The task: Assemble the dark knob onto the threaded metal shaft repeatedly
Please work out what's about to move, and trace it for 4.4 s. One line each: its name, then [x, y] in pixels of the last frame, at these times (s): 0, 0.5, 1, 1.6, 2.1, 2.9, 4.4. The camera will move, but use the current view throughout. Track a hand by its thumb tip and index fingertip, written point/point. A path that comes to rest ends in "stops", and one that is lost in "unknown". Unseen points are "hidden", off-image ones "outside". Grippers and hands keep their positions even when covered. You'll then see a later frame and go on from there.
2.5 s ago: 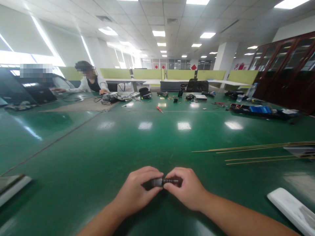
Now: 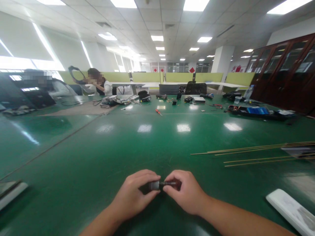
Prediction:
dark knob with silver collar: [153, 186] [153, 186] [152, 185] [151, 184] [151, 183] [150, 183] [148, 181]
left hand: [157, 188]/[162, 181] [156, 188]/[161, 181] [156, 188]/[160, 180] [155, 186]/[159, 180] [154, 186]/[158, 179] [153, 186]/[157, 179] [151, 184]/[156, 177]

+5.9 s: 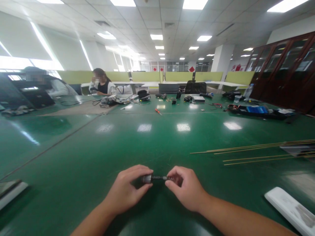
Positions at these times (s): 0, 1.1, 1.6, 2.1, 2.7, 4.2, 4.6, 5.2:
dark knob with silver collar: [146, 179] hidden hidden outside outside hidden [108, 186] [155, 181]
threaded metal shaft: [162, 178] [168, 185] [166, 189] [163, 193] hidden hidden hidden [169, 180]
right hand: [168, 183]/[168, 182] [167, 176]/[175, 193] [166, 177]/[174, 192] [161, 197]/[163, 193] [160, 202]/[159, 203] [158, 216]/[157, 211] [162, 198]/[167, 195] [173, 187]/[168, 173]

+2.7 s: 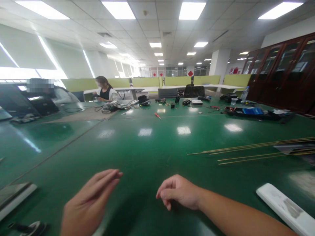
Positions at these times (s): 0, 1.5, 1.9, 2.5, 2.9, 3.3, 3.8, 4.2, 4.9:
dark knob with silver collar: [32, 229] hidden [112, 184] [153, 179] [155, 182] stops
right hand: [158, 197]/[158, 199] [156, 209]/[156, 207] [159, 194]/[164, 192] [171, 185]/[166, 172] [172, 186]/[166, 176] [168, 186]/[164, 179] [165, 185]/[163, 183] stops

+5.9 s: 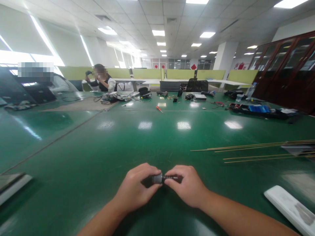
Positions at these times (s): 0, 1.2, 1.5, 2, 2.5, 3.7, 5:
dark knob with silver collar: [156, 179] [155, 178] [155, 177] [155, 177] [154, 175] [153, 173] [151, 172]
threaded metal shaft: [170, 177] [170, 176] [169, 175] [169, 175] [168, 173] [167, 172] [165, 170]
left hand: [159, 182]/[161, 175] [159, 181]/[160, 174] [158, 181]/[160, 173] [158, 180]/[160, 172] [157, 179]/[159, 171] [155, 177]/[157, 169] [153, 175]/[155, 166]
right hand: [166, 181]/[164, 180] [167, 180]/[166, 179] [168, 180]/[166, 180] [168, 179]/[167, 178] [169, 178]/[167, 177] [168, 175]/[168, 175] [170, 172]/[169, 173]

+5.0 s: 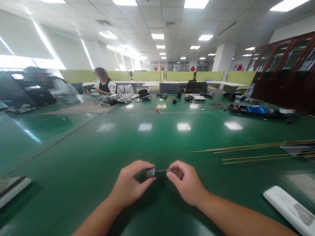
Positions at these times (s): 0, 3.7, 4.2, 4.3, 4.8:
dark knob with silver collar: [150, 173] hidden hidden hidden [140, 159]
right hand: [169, 173]/[168, 174] [164, 178]/[159, 191] [164, 180]/[160, 191] [164, 180]/[160, 191] [164, 179]/[165, 172]

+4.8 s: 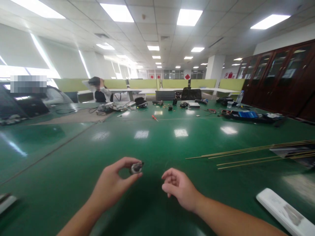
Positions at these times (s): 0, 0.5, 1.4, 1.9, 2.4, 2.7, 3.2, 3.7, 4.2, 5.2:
dark knob with silver collar: [136, 168] [151, 187] [154, 189] [154, 189] [154, 189] [153, 190] [152, 189] [152, 188] [150, 186] [149, 184]
left hand: [141, 173]/[139, 164] [154, 190]/[159, 179] [158, 192]/[160, 186] [157, 193]/[160, 186] [157, 193]/[159, 185] [156, 193]/[159, 185] [155, 192]/[158, 185] [154, 191]/[157, 184] [152, 189]/[155, 182] [151, 188]/[153, 180]
right hand: [161, 189]/[162, 181] [164, 195]/[161, 178] [161, 191]/[160, 189] [163, 193]/[162, 192] [162, 191]/[162, 192] [162, 191]/[163, 192] [162, 190]/[163, 191] [162, 190]/[163, 190] [163, 188]/[163, 187] [164, 184]/[165, 185]

